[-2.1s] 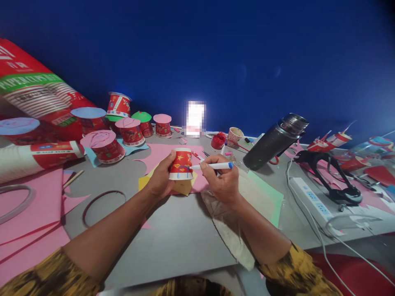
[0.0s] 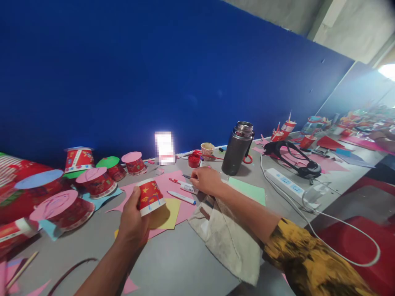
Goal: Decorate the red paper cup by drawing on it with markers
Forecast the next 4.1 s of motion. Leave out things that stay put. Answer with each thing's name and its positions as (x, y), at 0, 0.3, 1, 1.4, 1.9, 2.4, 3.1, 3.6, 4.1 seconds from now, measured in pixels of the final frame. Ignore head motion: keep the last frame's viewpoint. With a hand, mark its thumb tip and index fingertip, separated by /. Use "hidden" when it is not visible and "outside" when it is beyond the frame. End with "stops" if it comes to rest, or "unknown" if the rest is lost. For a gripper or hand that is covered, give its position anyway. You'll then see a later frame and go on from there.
red paper cup with gold pattern: (150, 197) (150, 197) (153, 198) (156, 200) (158, 202) stops
white marker with red tip: (185, 185) (180, 183) (176, 193) (186, 197) (187, 201) (185, 204) (185, 205) (185, 205) (187, 201)
left hand: (153, 195)/(148, 186) (156, 195)/(149, 187) (146, 184)/(156, 186) (148, 187)/(155, 190) (154, 187)/(157, 194) stops
right hand: (193, 179)/(193, 180) (186, 187)/(187, 183) (181, 222)/(171, 191) (181, 199)/(181, 198) (182, 202)/(179, 205) (179, 205)/(175, 208) (179, 206)/(176, 211) (179, 206)/(178, 212) (181, 202)/(180, 209)

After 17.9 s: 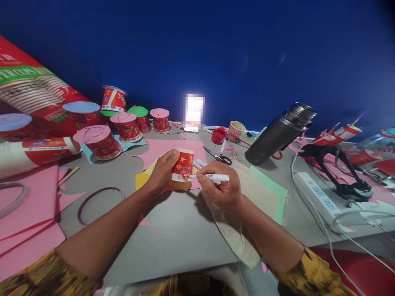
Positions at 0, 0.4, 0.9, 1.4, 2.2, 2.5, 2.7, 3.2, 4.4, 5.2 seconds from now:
right hand: (201, 173)/(197, 180) (202, 172)/(198, 179) (203, 170)/(200, 178) (205, 169)/(202, 178) (201, 172)/(197, 177) (199, 173)/(196, 178) (200, 173)/(196, 179) (202, 172)/(199, 178) (195, 175)/(194, 172) (199, 175)/(195, 177)

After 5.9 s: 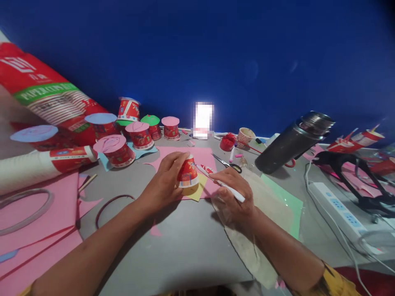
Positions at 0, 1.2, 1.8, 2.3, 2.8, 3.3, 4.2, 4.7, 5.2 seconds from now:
red paper cup with gold pattern: (188, 171) (191, 174) (191, 171) (176, 158) (178, 160) (180, 163) (185, 170) (194, 171) (193, 171)
white marker with blue end: (202, 171) (202, 171) (202, 171) (202, 171) (202, 171) (213, 163) (230, 165) (223, 175) (220, 177)
white marker with red tip: (227, 188) (241, 178) (251, 181) (206, 198) (204, 202) stops
left hand: (182, 184)/(191, 154) (191, 188)/(190, 157) (185, 183)/(191, 156) (176, 172)/(170, 143) (180, 173)/(174, 145) (177, 175)/(177, 148) (184, 183)/(185, 154) (197, 186)/(186, 157) (189, 188)/(188, 155)
right hand: (220, 188)/(208, 178) (218, 179)/(216, 177) (219, 176)/(215, 179) (203, 192)/(195, 190) (212, 182)/(213, 180) (218, 171)/(218, 172) (229, 158)/(227, 161) (212, 178)/(212, 179) (211, 181)/(209, 181)

